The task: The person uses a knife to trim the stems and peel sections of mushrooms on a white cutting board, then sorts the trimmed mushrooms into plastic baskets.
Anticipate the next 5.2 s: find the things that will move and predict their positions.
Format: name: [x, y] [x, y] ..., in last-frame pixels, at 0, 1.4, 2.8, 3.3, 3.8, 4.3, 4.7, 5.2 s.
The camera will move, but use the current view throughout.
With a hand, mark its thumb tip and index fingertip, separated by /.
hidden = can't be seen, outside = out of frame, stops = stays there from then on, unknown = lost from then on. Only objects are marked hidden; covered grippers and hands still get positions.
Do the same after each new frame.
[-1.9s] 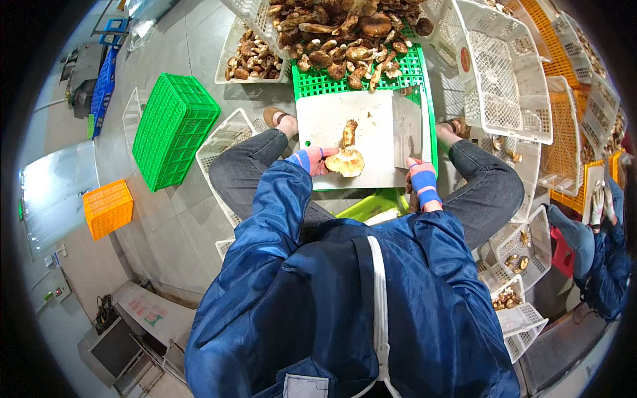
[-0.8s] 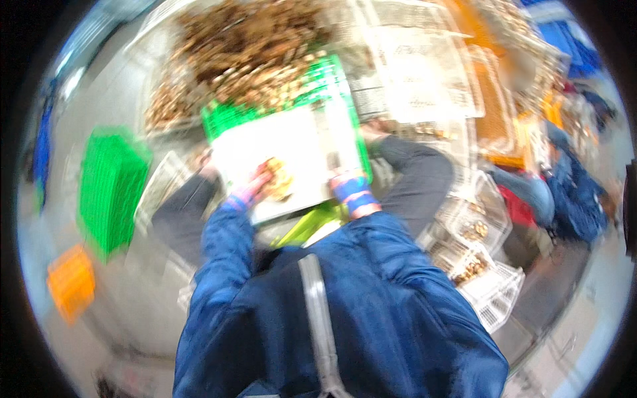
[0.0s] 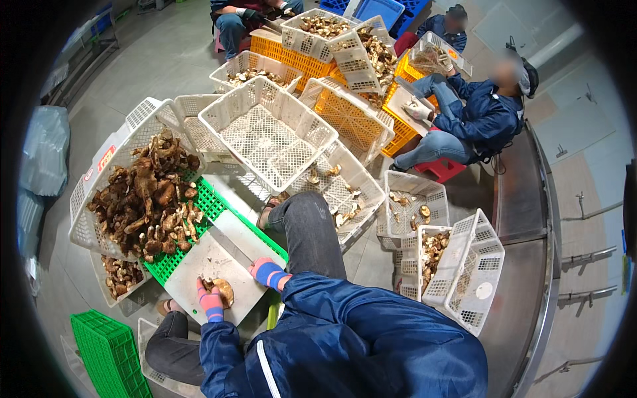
large brown-capped mushroom: [220, 291] [235, 302] [225, 311] [228, 306] [223, 304] [217, 298] [215, 298] [220, 299]
left hand: [220, 287]/[205, 276] [219, 292]/[220, 293] [215, 294]/[214, 294] [213, 292]/[214, 290] [221, 279]/[218, 279] [204, 280]/[193, 279] [218, 285]/[212, 285] [216, 290]/[212, 286]

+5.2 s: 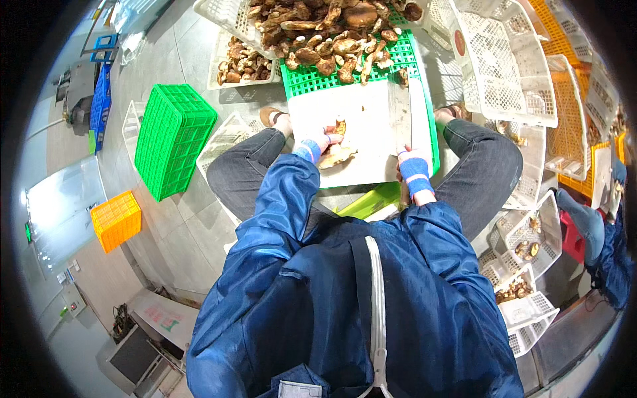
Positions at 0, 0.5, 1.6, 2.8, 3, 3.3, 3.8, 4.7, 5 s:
large brown-capped mushroom: [337, 147] [347, 140] [327, 144] [341, 140] [341, 140] [340, 140] [333, 139] [345, 139] [346, 137]
steel cleaver with wooden handle: [400, 125] [403, 127] [376, 120] [382, 117] [382, 116] [384, 115] [398, 113] [496, 226] [561, 203]
left hand: [340, 137]/[339, 130] [338, 123]/[339, 122] [324, 143]/[328, 132] [337, 144]/[333, 129] [337, 143]/[331, 128] [335, 144]/[329, 129] [332, 143]/[325, 130] [345, 140]/[338, 126] [343, 139]/[337, 128]
right hand: [402, 150]/[402, 149] [400, 147]/[403, 155] [374, 149]/[379, 147] [378, 145]/[384, 142] [378, 145]/[384, 142] [378, 145]/[383, 141] [401, 162]/[398, 167] [493, 237]/[484, 249] [537, 234]/[532, 247]

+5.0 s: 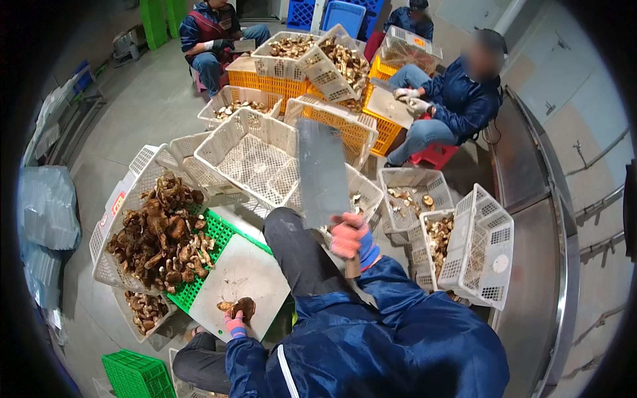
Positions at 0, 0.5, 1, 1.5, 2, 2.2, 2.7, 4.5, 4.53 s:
steel cleaver with wooden handle: [326, 189] [247, 264] [248, 272] stops
right hand: [345, 216]/[346, 226] [260, 282]/[263, 277] [264, 289]/[266, 284] stops

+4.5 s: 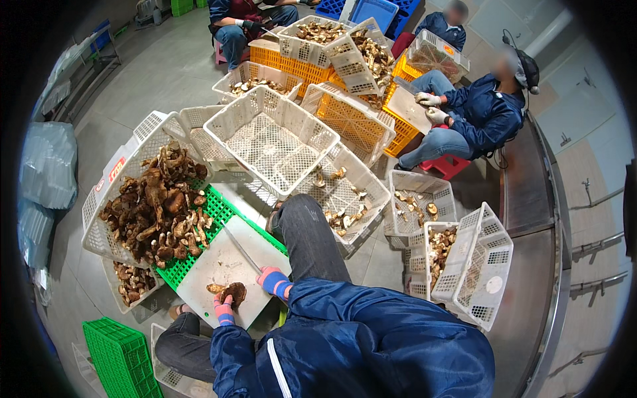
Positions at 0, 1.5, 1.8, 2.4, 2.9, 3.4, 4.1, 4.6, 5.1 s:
steel cleaver with wooden handle: [248, 257] [249, 256] [249, 260] [370, 202] [358, 251] [305, 192] [245, 249] [248, 251] [250, 253]
right hand: [257, 277]/[261, 270] [259, 275]/[263, 271] [257, 277]/[260, 269] [371, 221]/[372, 232] [359, 255]/[358, 261] [314, 224]/[325, 239] [258, 271]/[259, 268] stops

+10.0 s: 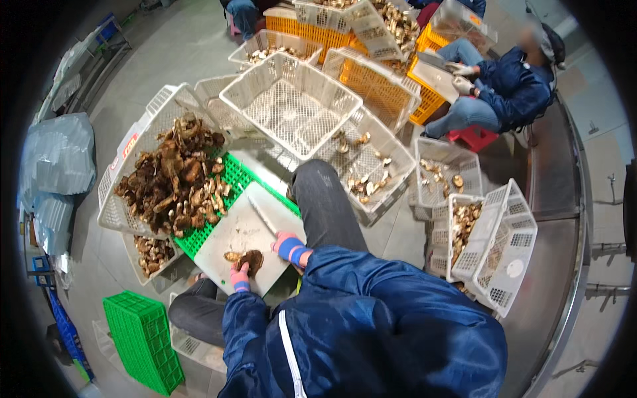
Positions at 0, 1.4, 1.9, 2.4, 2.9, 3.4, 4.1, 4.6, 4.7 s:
steel cleaver with wooden handle: [266, 220] [259, 227] [259, 226] [254, 227] [253, 229] [258, 225] stops

